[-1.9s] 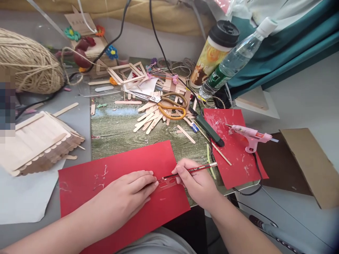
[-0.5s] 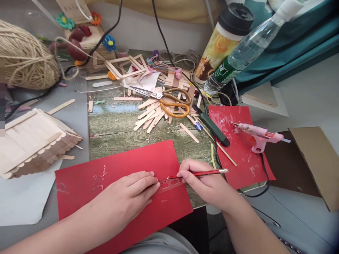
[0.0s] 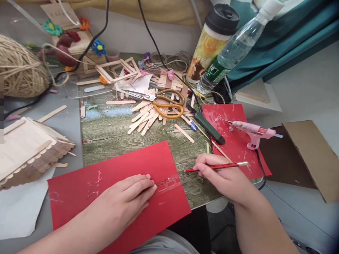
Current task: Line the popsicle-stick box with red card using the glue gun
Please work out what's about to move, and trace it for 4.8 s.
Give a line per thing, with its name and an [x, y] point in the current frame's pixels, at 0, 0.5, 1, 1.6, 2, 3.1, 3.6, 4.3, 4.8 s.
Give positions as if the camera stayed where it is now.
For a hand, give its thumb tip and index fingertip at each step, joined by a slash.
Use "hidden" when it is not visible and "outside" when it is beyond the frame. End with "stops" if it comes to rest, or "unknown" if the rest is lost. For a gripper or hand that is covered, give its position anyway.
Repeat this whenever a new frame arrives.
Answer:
red card sheet: [120, 196] [120, 196] [120, 196] [131, 208] [141, 220] [29, 123] [86, 88] [95, 112] [58, 105]
red pencil: [216, 167] [194, 170] [200, 157] [202, 173] [199, 172] [192, 170] stops
clear plastic ruler: [165, 184] [188, 239] hidden hidden hidden hidden hidden hidden hidden
orange-handled scissors: [158, 100] [158, 100] [158, 100] [158, 100] [158, 100] [158, 100] [172, 109] [194, 123] [197, 179]
left hand: [144, 200]/[157, 188] [142, 208]/[161, 204] [94, 156]/[101, 140] [124, 185]/[131, 166] [85, 235]/[88, 198] [68, 201]/[70, 198] [96, 156]/[105, 148] [88, 157]/[105, 158] [71, 161]/[90, 159]
right hand: [198, 163]/[200, 175] [196, 164]/[185, 156] [201, 168]/[191, 159] [196, 185]/[197, 167] [215, 187]/[197, 172] [210, 207]/[199, 189] unknown

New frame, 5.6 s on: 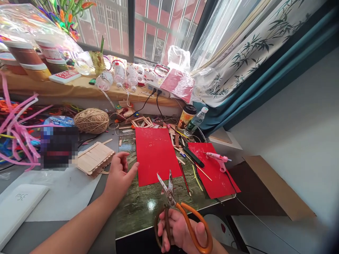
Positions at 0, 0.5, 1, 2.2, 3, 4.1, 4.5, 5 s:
red card sheet: [157, 155] [157, 155] [157, 155] [157, 155] [157, 154] [140, 132] [136, 127] [144, 132]
orange-handled scissors: [176, 208] [166, 216] [165, 216] [166, 220] [190, 205] [179, 204] [167, 195] [157, 191]
left hand: [140, 164]/[134, 156] [151, 184]/[152, 175] [146, 169]/[144, 165] [145, 169]/[147, 169] [145, 166]/[137, 154] [137, 162]/[136, 162] [130, 156]/[132, 155] [134, 158]/[136, 158]
right hand: [203, 224]/[161, 219] [198, 232]/[154, 229] [195, 240]/[153, 233] [196, 240]/[158, 243] [206, 214]/[176, 216] [177, 221]/[171, 212] [171, 210]/[160, 202] [162, 204]/[154, 195]

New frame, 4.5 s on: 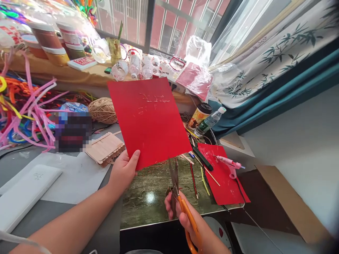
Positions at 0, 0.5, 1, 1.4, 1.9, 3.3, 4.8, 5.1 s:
red card sheet: [148, 121] [155, 127] [157, 126] [157, 127] [157, 128] stops
orange-handled scissors: [179, 198] [171, 192] [171, 188] [171, 188] [171, 188] stops
left hand: [141, 150]/[142, 149] [145, 153]/[146, 153] stops
right hand: [181, 213]/[167, 201] [171, 205]/[161, 193] [172, 201]/[161, 190] [172, 201]/[161, 190] [171, 201]/[160, 189] [167, 189]/[161, 193] stops

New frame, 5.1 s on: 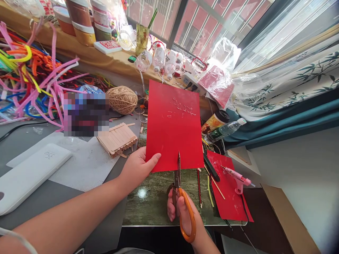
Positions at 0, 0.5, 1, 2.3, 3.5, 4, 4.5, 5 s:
red card sheet: [174, 127] [174, 127] [174, 128] [176, 129] [164, 136] [192, 157] [196, 162] [203, 158]
orange-handled scissors: [180, 190] [179, 191] [179, 190] [179, 191] [211, 190] [229, 193] [218, 190] [219, 197]
left hand: [160, 154]/[160, 153] [161, 153]/[159, 154] [161, 153]/[159, 154] [161, 152]/[159, 154] [158, 151]/[155, 142] [165, 161]/[164, 155] [172, 169]/[173, 162] [171, 165]/[170, 164]
right hand: [179, 194]/[169, 198] [179, 194]/[169, 199] [178, 194]/[170, 199] [176, 195]/[172, 201] [203, 190]/[197, 187] [219, 190]/[214, 182] [203, 177]/[208, 170] [200, 179]/[210, 172]

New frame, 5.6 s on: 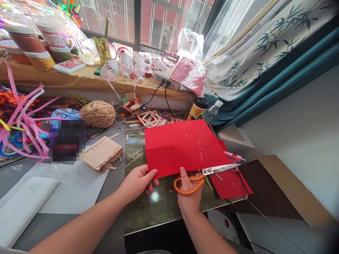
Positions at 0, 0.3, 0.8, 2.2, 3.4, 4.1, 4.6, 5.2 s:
red card sheet: [184, 147] [165, 134] [154, 128] [153, 130] [151, 130] [146, 141] [147, 141] [156, 142]
orange-handled scissors: [201, 177] [191, 177] [181, 191] [159, 181] [158, 180] [158, 180] [158, 182] [168, 191]
left hand: [161, 170]/[157, 176] [150, 158]/[146, 168] [141, 151]/[140, 157] [141, 156]/[142, 165] [140, 156]/[144, 163] [140, 156]/[144, 164] [139, 157]/[138, 166] [149, 164]/[141, 174]
right hand: [183, 167]/[189, 164] [182, 177]/[181, 178] [181, 204]/[161, 189] [156, 193]/[148, 185] [155, 192]/[147, 185] [156, 192]/[147, 184] [156, 193]/[148, 187] [168, 188]/[154, 201]

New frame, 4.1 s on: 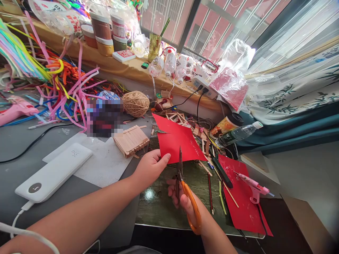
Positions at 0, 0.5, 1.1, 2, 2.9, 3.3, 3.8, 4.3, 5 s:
red card sheet: [179, 140] [180, 141] [186, 145] [197, 137] [195, 138] [194, 137] [194, 139] [192, 138] [191, 139]
orange-handled scissors: [182, 183] [182, 185] [189, 197] [185, 193] stops
left hand: [171, 154]/[170, 162] [169, 154]/[164, 163] [174, 164]/[165, 171] [176, 162]/[181, 165] [176, 163]/[180, 166] [176, 162]/[182, 163] [175, 162]/[177, 170] [176, 163]/[181, 165] [175, 163]/[181, 166]
right hand: [181, 195]/[168, 183] [181, 196]/[168, 186] [193, 195]/[171, 202] [186, 204]/[172, 196] [188, 205]/[173, 196] [188, 205]/[173, 194] [188, 204]/[173, 195] [186, 199]/[174, 200] [184, 194]/[176, 204]

